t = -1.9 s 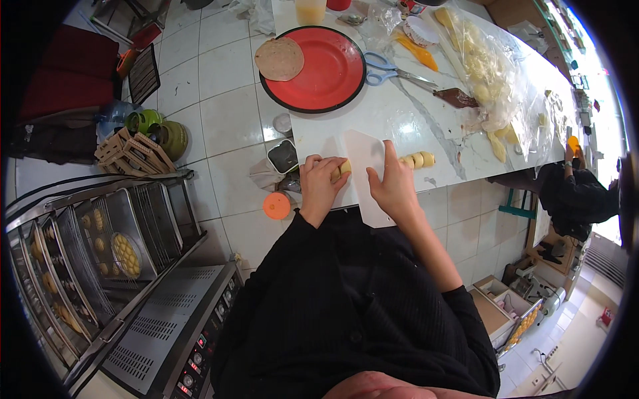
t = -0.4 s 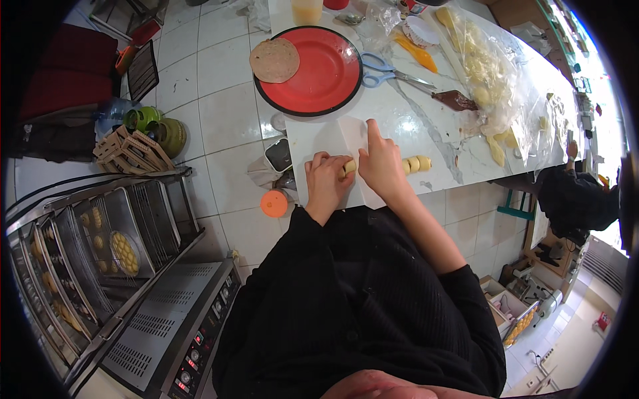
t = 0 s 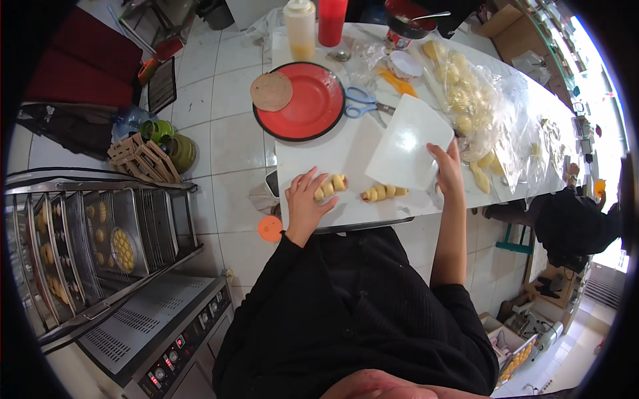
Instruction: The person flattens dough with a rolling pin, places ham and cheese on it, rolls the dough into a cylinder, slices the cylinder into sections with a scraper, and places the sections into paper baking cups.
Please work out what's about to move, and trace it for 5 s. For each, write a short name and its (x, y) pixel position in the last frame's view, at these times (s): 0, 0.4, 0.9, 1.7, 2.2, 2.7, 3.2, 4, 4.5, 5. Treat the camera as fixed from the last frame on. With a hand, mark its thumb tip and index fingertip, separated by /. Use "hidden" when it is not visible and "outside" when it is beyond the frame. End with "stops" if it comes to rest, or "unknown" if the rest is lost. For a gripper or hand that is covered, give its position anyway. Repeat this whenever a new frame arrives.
white plastic dough scraper: (409, 143) (377, 126) (384, 135) stops
stack of white paper baking cups: (404, 65) (404, 65) (404, 65) (404, 65) (404, 65) (404, 65) (400, 50) (379, 152) (411, 112) (369, 119)
white paper baking cup: hidden hidden hidden hidden hidden hidden hidden hidden (373, 120) (343, 189)
left hand: (334, 199)/(326, 177) (288, 146)/(276, 128) (128, 102)/(118, 103) (121, 140)/(120, 129) (193, 89)/(184, 83) (131, 126)/(129, 125) (313, 145)/(306, 116) (388, 168)/(378, 123) (367, 128)/(359, 102) (331, 186)/(334, 166)
right hand: (425, 144)/(432, 130) (394, 126)/(402, 112) (366, 346)/(368, 319) (373, 329)/(360, 317) (301, 326)/(303, 311) (302, 281)/(287, 274) (389, 67)/(394, 68) (381, 169)/(372, 160) (421, 123)/(418, 119) (377, 191)/(377, 176)

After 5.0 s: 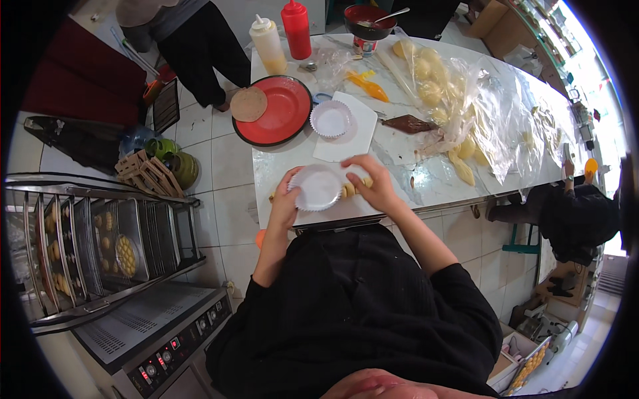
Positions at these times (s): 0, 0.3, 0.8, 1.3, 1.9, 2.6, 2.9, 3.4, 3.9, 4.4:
white paper baking cup: (316, 188) (290, 191) (318, 192) (320, 201) (321, 202) (327, 207) (320, 198) (320, 197) (321, 198) (328, 203)
rolled dough slice with ham: (347, 191) (342, 192) (322, 207) (317, 215) (316, 217) (327, 219) (320, 216) hidden hidden hidden
rolled dough slice with ham: (351, 189) (351, 189) (351, 189) (351, 189) (353, 182) (323, 203) (314, 200) (314, 200) (317, 201) (322, 207)
rolled dough slice with ham: (361, 186) (361, 186) (361, 186) (361, 186) (361, 186) (361, 186) (363, 187) (356, 184) (335, 200) (339, 206)
left hand: (304, 185)/(306, 166) (276, 189)/(274, 172) (305, 181)/(315, 174) (304, 185)/(314, 179) (304, 187)/(312, 180) (311, 186)/(321, 180) (321, 200)/(313, 176) (328, 210)/(313, 179) (330, 210)/(315, 179) (336, 211)/(325, 185)
right hand: (344, 186)/(342, 171) (344, 199)/(339, 184) (331, 214)/(319, 203) (353, 193)/(341, 170) (354, 194)/(346, 179) (342, 203)/(324, 189) (365, 191)/(357, 174) (358, 197)/(350, 179) (340, 207)/(331, 195) (342, 212)/(335, 198)

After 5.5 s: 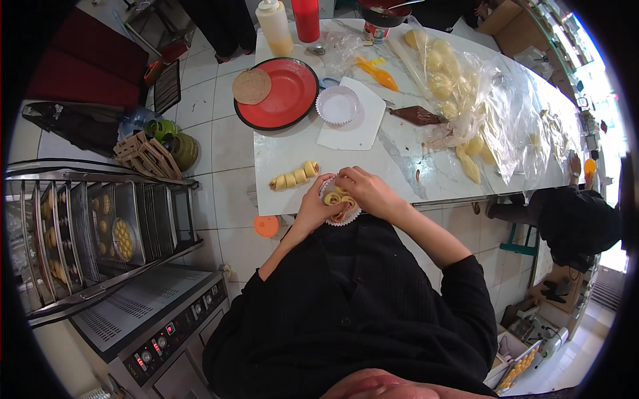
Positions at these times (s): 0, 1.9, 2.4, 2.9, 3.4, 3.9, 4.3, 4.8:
stack of white paper baking cups: (337, 105) (362, 163) (380, 133) (354, 107) stops
white paper baking cup: (340, 201) (369, 175) stops
white paper baking cup: hidden hidden (359, 132) (325, 159) (258, 189) (299, 182) (280, 197) (249, 208)
rolled dough slice with ham: (338, 215) hidden (367, 188) stops
rolled dough slice with ham: (332, 199) hidden (362, 178) stops
rolled dough slice with ham: (347, 202) hidden (376, 179) stops
rolled dough slice with ham: (341, 188) hidden (369, 167) stops
rolled dough slice with ham: (310, 169) (310, 169) (313, 165) (315, 161) (317, 157) (289, 190) (274, 203) (246, 215)
rolled dough slice with ham: (300, 176) (300, 176) (300, 176) (300, 176) (300, 176) (300, 176) (300, 176) (310, 163)
left hand: (348, 205)/(335, 177) (375, 186)/(376, 138) (356, 135)/(364, 107) (303, 147)/(329, 144) (227, 182)/(254, 160) (273, 169)/(302, 158) (252, 190)/(280, 173) (224, 208)/(244, 186)
right hand: (351, 195)/(340, 184) (364, 171)/(360, 165) (386, 139)/(385, 137) (330, 180)/(327, 166) (322, 164)/(313, 153) (299, 198)/(285, 185) (302, 177)/(292, 151) (310, 171)/(306, 160)

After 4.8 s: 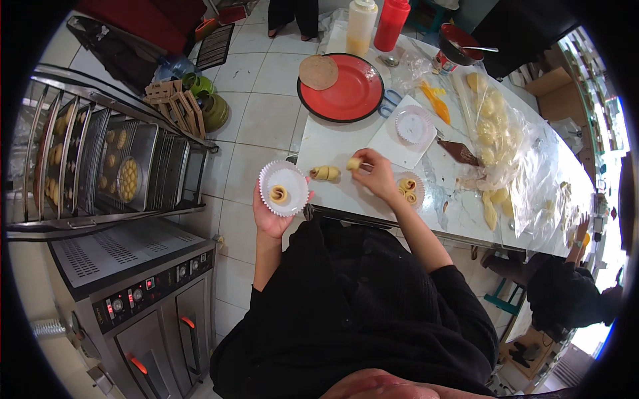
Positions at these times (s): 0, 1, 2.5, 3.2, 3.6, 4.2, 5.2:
white paper baking cup: (284, 188) (315, 197) (301, 188) (290, 192) (309, 187) (335, 175) (355, 172)
rolled dough slice with ham: (279, 194) hidden (295, 198) (282, 196) (301, 190) (323, 177) (338, 169)
rolled dough slice with ham: (354, 164) (309, 199) (298, 184) (286, 184) (309, 179) (333, 169) (352, 165)
rolled dough slice with ham: (332, 174) hidden (309, 194) (298, 194) (312, 190) (334, 185) (348, 179)
rolled dough slice with ham: (318, 174) (318, 174) (318, 174) (333, 164) (324, 181) (344, 177) (361, 175)
left hand: (258, 180)/(285, 165) (291, 178)/(318, 172) (278, 183)/(301, 165) (300, 193)/(284, 176) (318, 195)/(300, 170) (338, 187)/(329, 159) (338, 153)/(334, 131)
right hand: (353, 171)/(352, 159) (325, 194)/(309, 182) (313, 205)/(307, 184) (334, 174)/(329, 161) (330, 190)/(324, 175) (351, 188)/(351, 164) (485, 204)/(492, 201)

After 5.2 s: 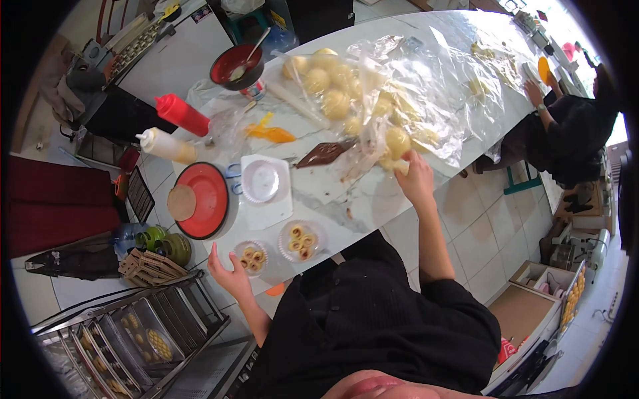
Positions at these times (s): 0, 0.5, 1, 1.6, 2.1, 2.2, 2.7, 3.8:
piping bag of pale cream: (395, 166) (398, 183) (316, 253) (223, 307) (225, 312) (233, 318) (337, 326) (338, 283)
left hand: (233, 254)/(217, 243) (377, 201)/(363, 177) (338, 265)/(323, 236) (210, 296)/(215, 286) (206, 298)/(204, 305) (208, 301)/(208, 306) (312, 323)/(319, 314) (359, 322)/(348, 306)
right hand: (393, 169)/(398, 159) (405, 194)/(403, 180) (300, 262)/(298, 246) (230, 320)/(232, 309) (242, 319)/(242, 314) (255, 324)/(255, 320) (330, 341)/(330, 336) (332, 257)/(329, 264)

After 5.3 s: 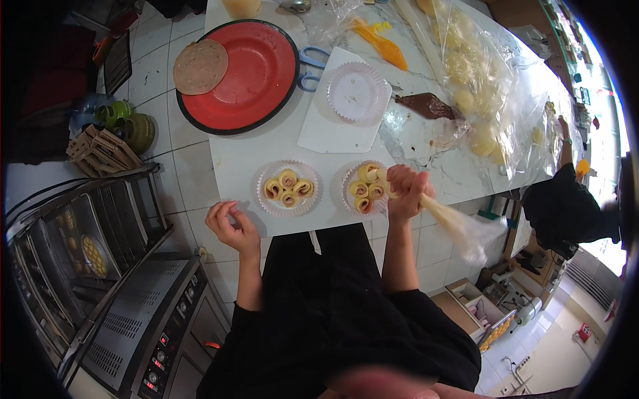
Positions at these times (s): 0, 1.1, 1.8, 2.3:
piping bag of pale cream: (419, 198) (408, 204) (418, 208) (402, 209)
right hand: (427, 172)/(407, 194) (443, 197)/(415, 211) (445, 199)/(420, 215) (424, 193)/(405, 215)

